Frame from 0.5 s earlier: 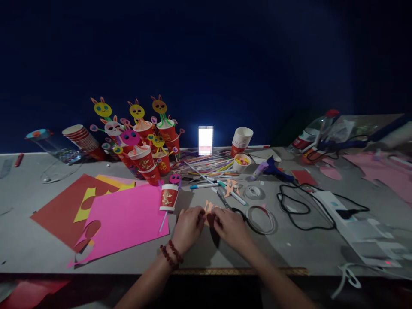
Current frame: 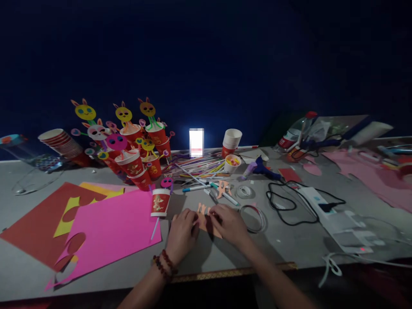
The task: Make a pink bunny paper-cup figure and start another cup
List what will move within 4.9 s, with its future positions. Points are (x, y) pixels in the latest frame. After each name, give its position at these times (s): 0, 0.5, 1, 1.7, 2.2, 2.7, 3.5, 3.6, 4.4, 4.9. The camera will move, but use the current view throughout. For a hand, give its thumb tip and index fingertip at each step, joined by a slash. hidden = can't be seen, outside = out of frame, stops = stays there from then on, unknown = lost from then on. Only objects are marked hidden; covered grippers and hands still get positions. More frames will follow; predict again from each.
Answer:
white marker with teal end: (226, 195) (230, 182) (233, 197) (230, 210) (225, 211) (222, 209) (279, 189) (295, 188) (224, 223) (213, 217)
teal marker cap: (214, 185) (221, 174) (217, 205) (214, 226) (212, 226) (209, 222) hidden hidden (181, 210) (181, 210)
left hand: (197, 221)/(199, 222) (189, 218)/(190, 222) (206, 215)/(205, 201) (212, 225)/(211, 245) (211, 227)/(210, 242) (211, 225)/(213, 227) (202, 231)/(201, 252) (200, 227)/(199, 243) (195, 242)/(201, 232) (202, 254)/(202, 230)
right hand: (213, 213)/(211, 215) (237, 190)/(235, 189) (241, 188)/(241, 191) (214, 207)/(217, 220) (208, 208)/(214, 220) (205, 209)/(210, 222) (280, 176)/(273, 194) (273, 177)/(268, 192) (212, 221)/(212, 221) (205, 217)/(207, 222)

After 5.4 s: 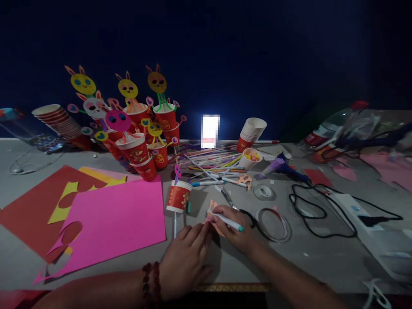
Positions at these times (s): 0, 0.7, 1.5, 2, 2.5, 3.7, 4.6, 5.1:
left hand: (214, 270)/(213, 232) (219, 295)/(212, 236) (218, 305)/(212, 234) stops
right hand: (216, 217)/(212, 216) (216, 219)/(220, 224) (215, 218)/(219, 225) (217, 218)/(221, 224) (220, 217)/(223, 224) (216, 219)/(219, 224) (219, 216)/(223, 223) (220, 213)/(220, 218)

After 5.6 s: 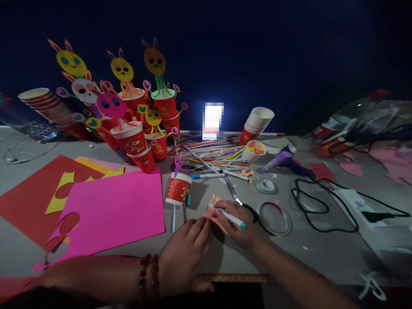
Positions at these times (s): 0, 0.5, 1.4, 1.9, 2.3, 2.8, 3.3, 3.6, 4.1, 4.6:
right hand: (218, 210)/(214, 210) (218, 212)/(217, 214) (216, 213)/(218, 219) (218, 213)/(221, 220) (221, 212)/(223, 220) (222, 211)/(224, 219) (220, 212)/(223, 219) (220, 213)/(222, 220) (219, 213)/(222, 220) (218, 213)/(219, 219)

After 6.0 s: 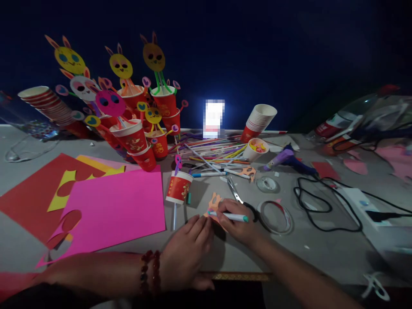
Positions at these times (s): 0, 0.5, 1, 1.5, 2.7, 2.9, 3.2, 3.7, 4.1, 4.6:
white marker with teal end: (230, 216) (231, 217) (230, 216) (230, 216) (232, 214) (233, 215) (232, 215) (239, 208) (244, 207) (242, 221)
left hand: (217, 293)/(214, 228) (217, 293)/(214, 227) (217, 293)/(214, 228) (218, 293)/(214, 228) (217, 292)/(214, 228) (216, 293)/(213, 228) (217, 292)/(213, 228) (218, 289)/(214, 228) (221, 282)/(219, 223) (225, 282)/(219, 221)
right hand: (218, 211)/(220, 218) (218, 212)/(220, 219) (218, 212)/(220, 218) (219, 211)/(221, 218) (221, 210)/(223, 217) (222, 210)/(223, 218) (220, 211)/(223, 218) (228, 202)/(226, 205) (231, 203)/(232, 209) (231, 214)/(233, 222)

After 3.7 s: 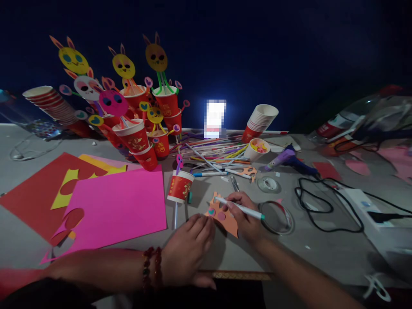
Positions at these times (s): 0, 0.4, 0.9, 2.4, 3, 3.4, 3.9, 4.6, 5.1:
white marker with teal end: (240, 208) (244, 206) (243, 221) (243, 220) (246, 221) (246, 222) (241, 220) stops
left hand: (218, 288)/(215, 228) (222, 280)/(220, 223) stops
right hand: (229, 202)/(227, 205) (232, 203)/(232, 208) (232, 214)/(234, 222) (233, 214)/(234, 222) (236, 214)/(237, 223) (234, 214)/(236, 223) (229, 214)/(232, 223) stops

